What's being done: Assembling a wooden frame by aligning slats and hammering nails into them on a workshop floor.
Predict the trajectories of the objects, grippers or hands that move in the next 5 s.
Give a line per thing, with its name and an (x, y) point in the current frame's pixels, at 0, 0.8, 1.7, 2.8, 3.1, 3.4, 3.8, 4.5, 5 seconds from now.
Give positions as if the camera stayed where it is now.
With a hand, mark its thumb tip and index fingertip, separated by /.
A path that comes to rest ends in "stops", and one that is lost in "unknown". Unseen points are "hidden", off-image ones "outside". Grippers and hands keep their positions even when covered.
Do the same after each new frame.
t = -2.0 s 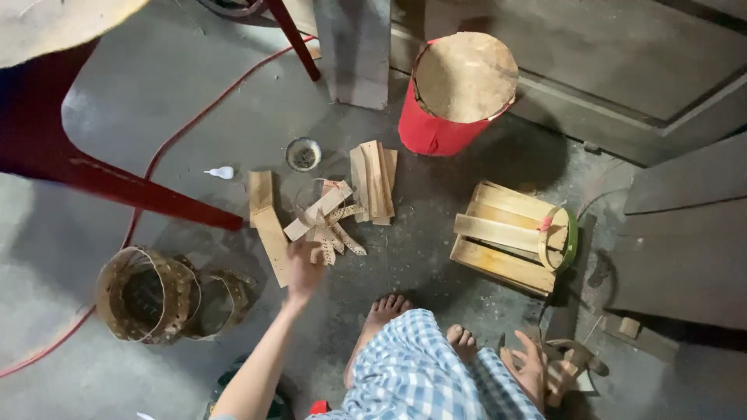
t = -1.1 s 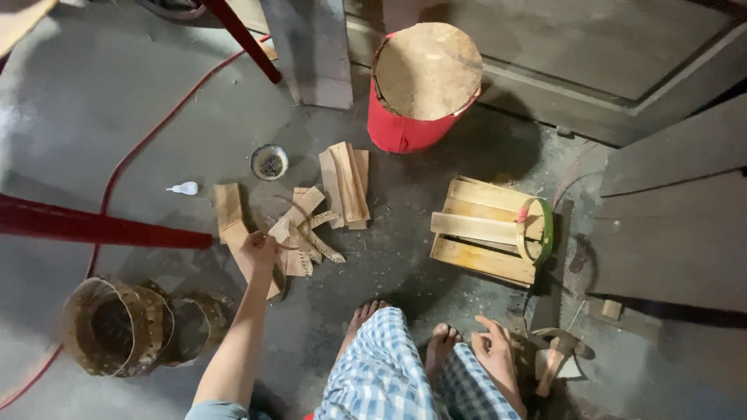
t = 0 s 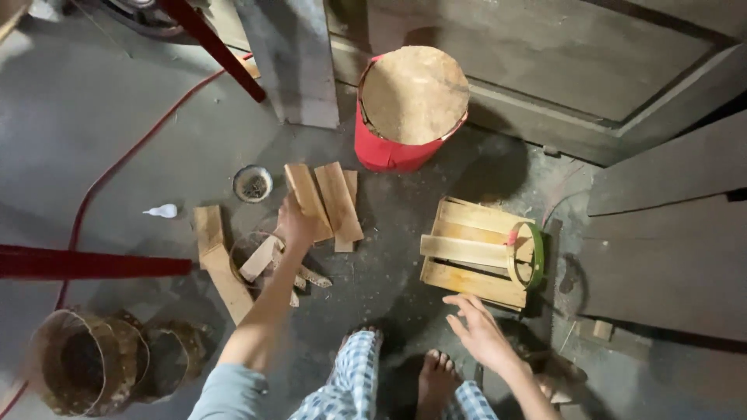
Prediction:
green bamboo hoop: (526, 255) (526, 255) (548, 248) (558, 238) (559, 238) (559, 238) (553, 245) stops
wide brown wooden slat: (338, 202) (338, 196) (480, 213) (480, 219) stops
stack of wooden slats: (307, 198) (313, 173) (346, 188) stops
left hand: (310, 216)/(295, 189) (325, 196)/(322, 186) (483, 209)/(490, 202) (476, 237)/(479, 217) (479, 241)/(486, 220) (475, 239)/(487, 220) (436, 207)/(433, 193) (430, 234)/(427, 227) (432, 231)/(426, 229)
right hand: (451, 320)/(445, 301) (440, 316)/(435, 301) (513, 297)/(535, 281) (524, 280)/(526, 279) (522, 280)/(526, 280) (523, 280)/(526, 279) (516, 285)/(523, 282) (508, 288)/(516, 281) (508, 305)/(523, 283)

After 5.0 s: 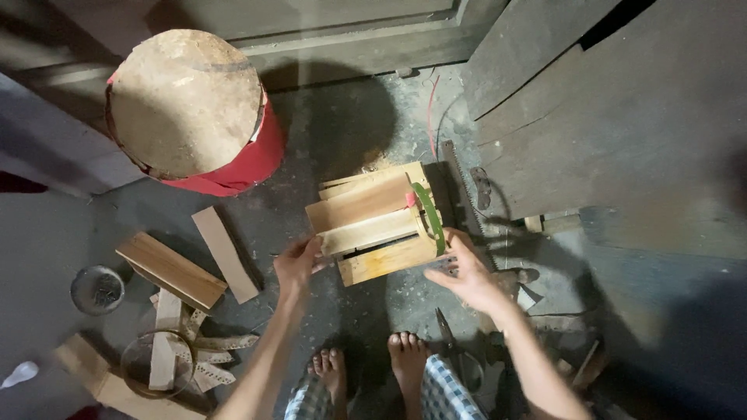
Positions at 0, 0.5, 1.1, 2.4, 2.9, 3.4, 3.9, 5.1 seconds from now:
right hand: (429, 277)/(433, 244) (423, 207)/(420, 193) (410, 204)/(415, 196) (422, 199)/(421, 188) (406, 202)/(414, 200) (409, 202)/(417, 195) (408, 202)/(416, 195) (420, 207)/(425, 196)

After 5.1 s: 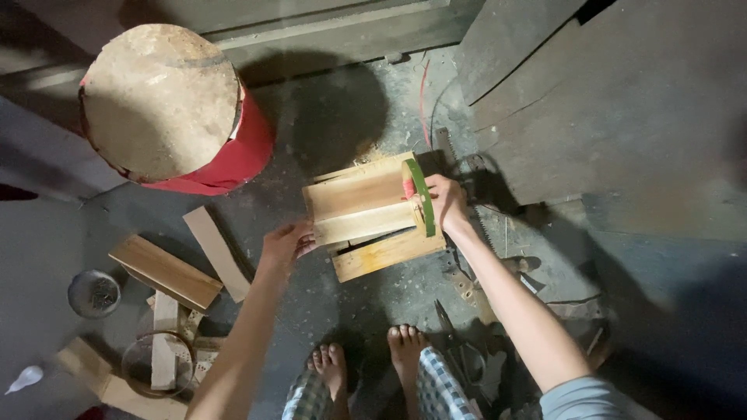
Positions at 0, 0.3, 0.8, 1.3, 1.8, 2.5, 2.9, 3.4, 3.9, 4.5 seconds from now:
left hand: (312, 222)/(308, 226) (313, 223)/(310, 225) (311, 223)/(305, 227) (310, 222)/(304, 225) (310, 227)/(308, 230) (309, 229)/(309, 234) (304, 229)/(312, 225) (297, 232)/(312, 222) (363, 233)/(365, 214) (402, 214)/(410, 193)
right hand: (415, 197)/(420, 187) (417, 195)/(421, 184) (417, 192)/(421, 184) (425, 186)/(419, 182) (422, 187)/(419, 184) (427, 181)/(420, 185) (428, 181)/(417, 188) (428, 181)/(419, 188) (429, 176)/(417, 184) (414, 196)/(419, 186)

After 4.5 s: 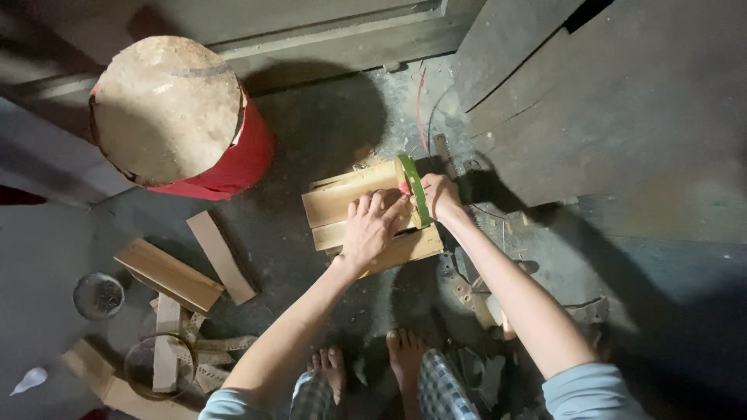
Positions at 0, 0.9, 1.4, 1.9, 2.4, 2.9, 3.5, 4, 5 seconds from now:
green bamboo hoop: (413, 190) (413, 188) (412, 185) (414, 186) (417, 185) (419, 184) (425, 183) (431, 178) (436, 175)
narrow pale wooden slat: (354, 230) (352, 230) (354, 229) (364, 226) (367, 225) (370, 223) (374, 223) (381, 219) (385, 218)
wide brown wooden slat: (351, 196) (351, 195) (352, 194) (355, 199) (357, 196) (360, 197) (364, 196) (369, 189) (372, 188)
left hand: (400, 218)/(407, 198) (398, 218)/(404, 200) (398, 221)/(405, 198) (302, 227)/(301, 225) (314, 229)/(314, 229) (300, 238)/(304, 239) (267, 259)/(273, 253) (223, 266)/(215, 257) (120, 290)/(98, 293)
right hand: (412, 201)/(418, 191) (408, 189)/(415, 186) (411, 189)/(416, 187) (420, 189)/(415, 187) (416, 188)/(419, 184) (408, 188)/(415, 184) (413, 183)/(419, 179) (417, 181)/(424, 176) (420, 182)/(429, 178)

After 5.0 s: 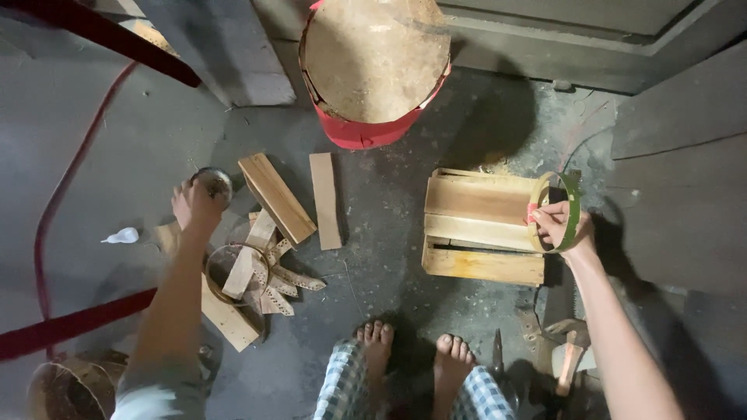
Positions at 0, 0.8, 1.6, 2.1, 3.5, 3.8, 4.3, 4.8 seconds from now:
green bamboo hoop: (554, 212) (553, 212) (551, 213) (553, 212) (534, 212) stops
narrow pale wooden slat: (480, 232) (477, 232) (477, 232) (478, 232) (476, 233) (488, 234) (437, 227) (441, 227)
wide brown wooden slat: (480, 198) (477, 198) (479, 198) (479, 199) (468, 198) stops
left hand: (222, 193)/(202, 187) (214, 186)/(215, 190) (202, 192)/(201, 190) (201, 191)/(204, 185) (467, 229)/(474, 225) (507, 224)/(512, 214) (540, 218)/(544, 214) (544, 220)/(553, 210)

